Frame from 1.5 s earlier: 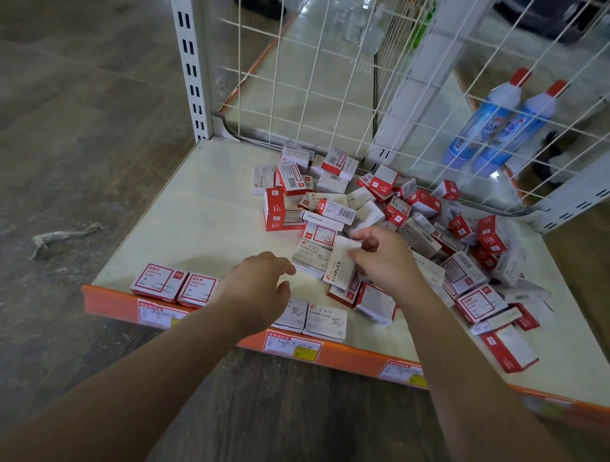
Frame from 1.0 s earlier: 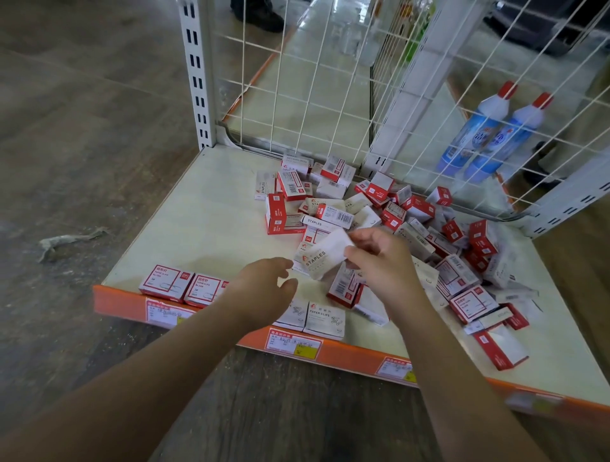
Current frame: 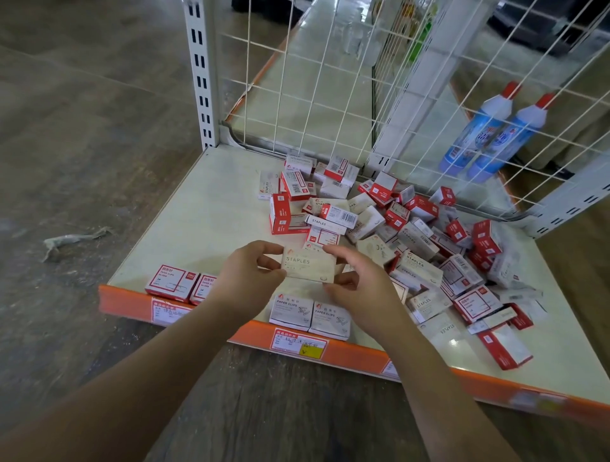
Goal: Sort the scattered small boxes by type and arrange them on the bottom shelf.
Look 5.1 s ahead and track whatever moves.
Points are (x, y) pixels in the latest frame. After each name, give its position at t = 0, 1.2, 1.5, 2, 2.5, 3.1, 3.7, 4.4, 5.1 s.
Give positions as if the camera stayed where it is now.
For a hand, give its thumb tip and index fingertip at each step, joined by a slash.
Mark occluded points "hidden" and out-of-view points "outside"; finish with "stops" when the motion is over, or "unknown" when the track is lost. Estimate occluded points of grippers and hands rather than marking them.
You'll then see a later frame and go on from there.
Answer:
white staples box: (309, 265) (337, 285) (372, 300) (457, 326) (521, 370) (516, 360) (517, 379) (513, 365) (515, 368)
left hand: (284, 261)/(286, 246) (283, 275)/(287, 256) (317, 287)/(321, 267) (408, 302)/(411, 284) (491, 342)/(490, 321) (508, 355)/(511, 333) (516, 373)/(512, 344) (518, 370)/(512, 335) (512, 379)/(507, 341)
right hand: (322, 283)/(317, 244) (358, 302)/(346, 266) (391, 317)/(377, 284) (483, 345)/(469, 307) (542, 387)/(532, 348) (537, 377)/(529, 341) (535, 394)/(526, 359) (533, 374)/(523, 339) (532, 367)/(518, 344)

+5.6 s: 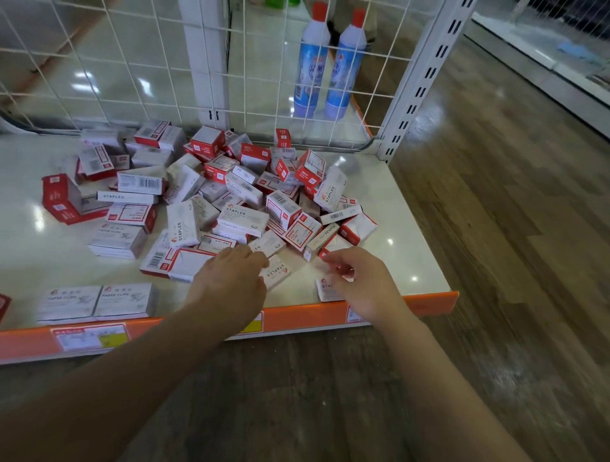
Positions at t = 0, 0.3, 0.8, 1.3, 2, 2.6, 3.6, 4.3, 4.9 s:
white staples box: (274, 273) (274, 273) (256, 283) (255, 264) (242, 287) (250, 258) (240, 267) (281, 273) (358, 271)
left hand: (267, 268)/(275, 248) (238, 273)/(247, 250) (227, 275)/(236, 253) (233, 263)/(232, 256) (231, 265)/(232, 266) (244, 285)/(248, 266) (218, 257)/(222, 251) (248, 271)/(253, 258) (330, 291)/(334, 263)
right hand: (327, 269)/(321, 250) (282, 275)/(275, 250) (274, 282)/(269, 253) (273, 274)/(275, 244) (254, 270)/(247, 252) (266, 248)/(263, 224) (262, 274)/(264, 242) (299, 281)/(300, 252) (373, 278)/(372, 248)

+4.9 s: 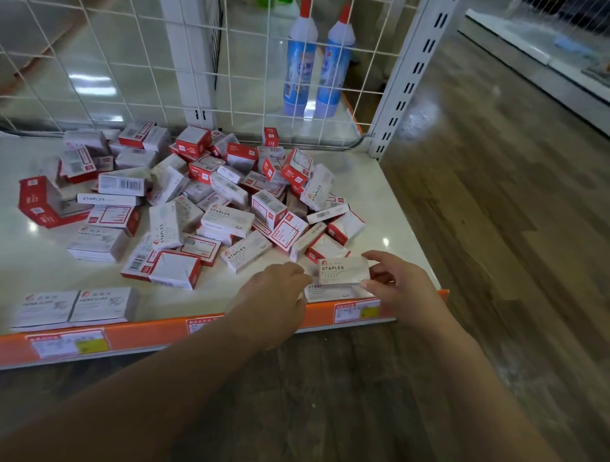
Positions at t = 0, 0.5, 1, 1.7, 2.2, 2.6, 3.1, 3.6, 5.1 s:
white staples box: (343, 271) (377, 274) (375, 283) (371, 284) (365, 285) (360, 285) stops
white staples box: (247, 251) (247, 251) (247, 251) (247, 251) (247, 251) (242, 255) (237, 271) (247, 271) (292, 275)
left hand: (315, 292)/(319, 263) (342, 307)/(341, 273) (344, 306)/(339, 274) (334, 308)/(335, 270) (256, 281)/(262, 256) (186, 278)/(199, 259) (186, 279)/(197, 257) (192, 272)/(199, 247) (243, 274)/(247, 252)
right hand: (359, 278)/(359, 247) (392, 281)/(388, 252) (384, 279)/(383, 265) (371, 271)/(369, 254) (306, 256)/(298, 248) (243, 265)/(236, 237) (239, 269)/(231, 247) (253, 275)/(250, 246) (301, 283)/(298, 251)

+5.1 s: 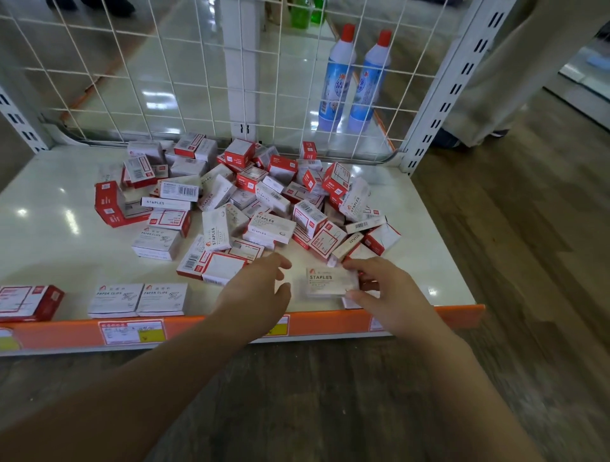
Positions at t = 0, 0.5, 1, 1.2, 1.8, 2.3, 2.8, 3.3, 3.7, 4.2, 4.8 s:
white staples box: (332, 281) (371, 286) (373, 277) (370, 265) (366, 270) (361, 272) (365, 272) (354, 272) stops
white staples box: (347, 247) (347, 247) (347, 247) (347, 247) (347, 247) (347, 247) (347, 247) (347, 247) (347, 242) (349, 241) (317, 247)
left hand: (290, 277)/(292, 257) (333, 288)/(335, 267) (338, 284)/(339, 265) (337, 282)/(337, 262) (339, 280)/(339, 255) (343, 279)/(339, 254) (348, 284)/(344, 256) (328, 275)/(328, 252) (307, 269)/(308, 248) (303, 267)/(304, 247) (308, 264)/(299, 242)
right hand: (342, 289)/(339, 259) (379, 290)/(377, 270) (382, 279)/(380, 259) (378, 269)/(378, 247) (375, 273)/(374, 248) (372, 265)/(366, 251) (377, 264)/(366, 254) (363, 259)/(355, 241) (338, 253)/(346, 226) (338, 253)/(343, 224) (309, 241)/(321, 239)

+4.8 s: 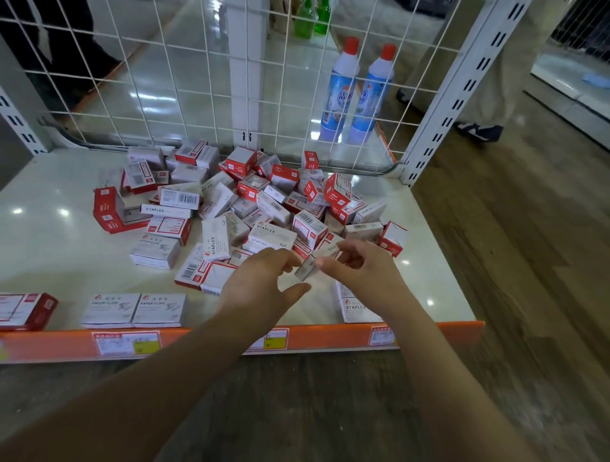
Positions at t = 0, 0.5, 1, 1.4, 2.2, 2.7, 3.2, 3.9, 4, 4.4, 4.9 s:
white staples box: (318, 260) (297, 273) (280, 287) (289, 303) (295, 275) (294, 277) (309, 285) (368, 286) (378, 285) (402, 282) (410, 284)
left hand: (309, 277)/(300, 254) (276, 269)/(275, 266) (260, 273)/(266, 271) (272, 278)/(276, 274) (274, 282)/(279, 281) (273, 282)/(275, 267) (288, 294)/(283, 279) (347, 311)/(345, 275) (355, 312)/(351, 274) (379, 322)/(379, 281) (388, 308)/(384, 284)
right hand: (311, 254)/(323, 251) (323, 266)/(317, 260) (301, 289)/(297, 286) (293, 275)/(287, 267) (318, 265)/(318, 254) (313, 290)/(310, 260) (322, 296)/(323, 265) (381, 293)/(376, 265) (389, 291)/(384, 263) (412, 288)/(406, 260) (422, 287)/(411, 262)

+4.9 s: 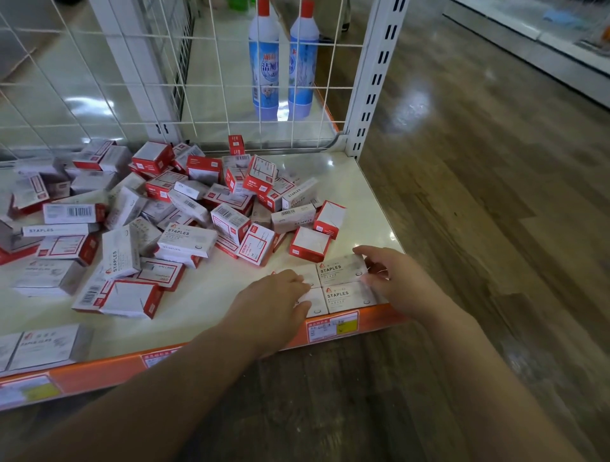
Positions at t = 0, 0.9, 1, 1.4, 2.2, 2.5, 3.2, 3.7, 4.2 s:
white staples box: (341, 270) (338, 272) (329, 274) stops
small red and white box: (310, 244) (310, 244) (310, 244) (310, 244) (310, 243) (313, 237) (230, 287) (175, 281) (146, 305)
left hand: (319, 300)/(319, 272) (316, 300)/(318, 270) (310, 293)/(311, 264) (278, 275)/(281, 256) (268, 278)/(274, 258) (258, 276)/(263, 253) (217, 290)/(217, 255) (139, 273)/(155, 266) (117, 294)/(133, 275)
right hand: (363, 269)/(350, 242) (349, 263)/(347, 243) (348, 256)/(347, 237) (313, 249)/(319, 226) (316, 249)/(321, 226) (317, 245)/(324, 215) (237, 271)/(242, 257) (198, 280)/(198, 267) (155, 302)/(145, 298)

